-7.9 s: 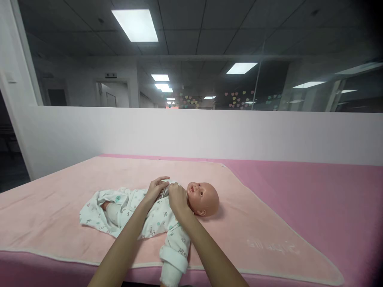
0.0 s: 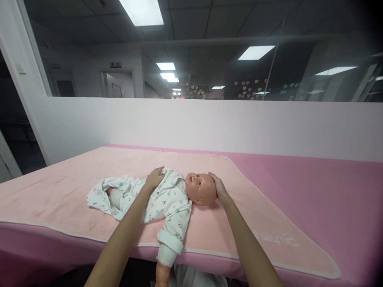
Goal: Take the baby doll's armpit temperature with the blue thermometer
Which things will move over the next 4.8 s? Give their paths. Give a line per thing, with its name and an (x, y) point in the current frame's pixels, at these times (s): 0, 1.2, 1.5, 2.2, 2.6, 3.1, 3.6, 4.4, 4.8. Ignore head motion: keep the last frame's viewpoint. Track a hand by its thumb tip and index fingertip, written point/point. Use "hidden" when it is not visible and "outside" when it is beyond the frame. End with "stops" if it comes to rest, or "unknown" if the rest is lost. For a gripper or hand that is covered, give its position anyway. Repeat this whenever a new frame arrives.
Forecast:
blue thermometer: hidden hidden hidden hidden hidden (177, 160) (170, 160) (206, 217) (204, 212)
left hand: (164, 175)/(164, 167) (169, 173)/(169, 169) (170, 173)/(170, 171) (167, 174)/(170, 171) (165, 173)/(166, 165) (163, 167)/(165, 167) (158, 164)/(160, 165) (176, 181)/(177, 181) (176, 182)/(177, 181)
right hand: (209, 173)/(206, 177) (208, 173)/(205, 177) (218, 171)/(216, 169) (171, 178)/(169, 177) (179, 171)/(175, 170) (193, 158)/(193, 158) (187, 159)/(186, 159) (216, 227)/(217, 229) (214, 219)/(214, 225)

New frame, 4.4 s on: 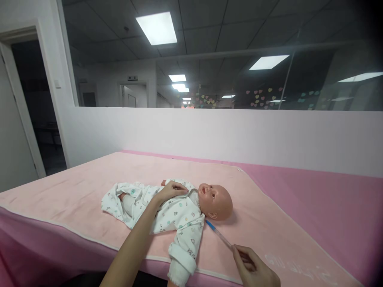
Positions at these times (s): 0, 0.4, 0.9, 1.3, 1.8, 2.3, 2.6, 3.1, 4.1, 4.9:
blue thermometer: (220, 235) (218, 229) (217, 228) (216, 228) (215, 229) (216, 229) (215, 229) (208, 226) hidden hidden
right hand: (232, 248)/(232, 251) (229, 238)/(229, 245) (229, 240)/(230, 245) (229, 240)/(229, 245) (226, 238)/(227, 245) (225, 239)/(227, 245) (226, 238)/(227, 245) (216, 237)/(215, 241) (185, 198)/(180, 192) (186, 195)/(182, 195)

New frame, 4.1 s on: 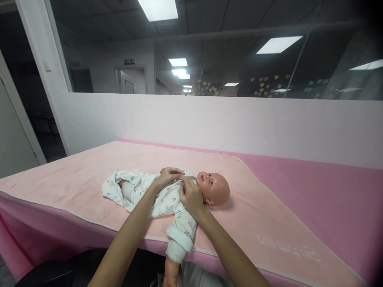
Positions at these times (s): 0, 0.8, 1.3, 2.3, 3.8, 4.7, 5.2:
left hand: (183, 176)/(185, 175) (183, 184)/(186, 181) (183, 181)/(186, 180) (184, 185)/(187, 179) stops

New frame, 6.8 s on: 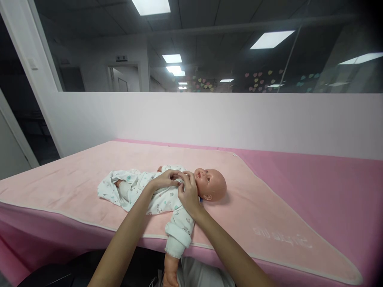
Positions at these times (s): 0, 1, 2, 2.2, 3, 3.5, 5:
left hand: (179, 184)/(187, 178) (181, 180)/(186, 174) (165, 182)/(169, 176) (166, 185)/(169, 179) (166, 189)/(170, 181) (166, 189)/(169, 181) (168, 182)/(170, 179)
right hand: (184, 184)/(176, 175) (184, 184)/(178, 173) (169, 181)/(168, 184) (169, 183)/(168, 185) (172, 186)/(168, 185) (172, 184)/(167, 184) (171, 184)/(166, 183)

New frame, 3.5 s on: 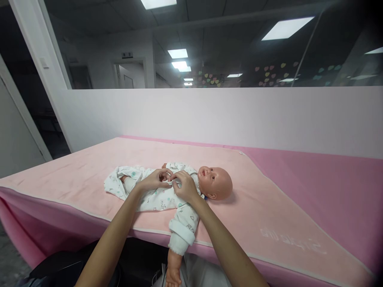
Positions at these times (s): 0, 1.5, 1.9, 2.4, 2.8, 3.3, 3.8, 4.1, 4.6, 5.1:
left hand: (171, 186)/(173, 178) (172, 179)/(175, 176) (165, 165)/(169, 168) (154, 188)/(156, 183) (156, 188)/(159, 181) (155, 188)/(157, 182) (155, 188)/(158, 184) stops
right hand: (176, 182)/(171, 181) (176, 181)/(170, 180) (163, 185)/(160, 183) stops

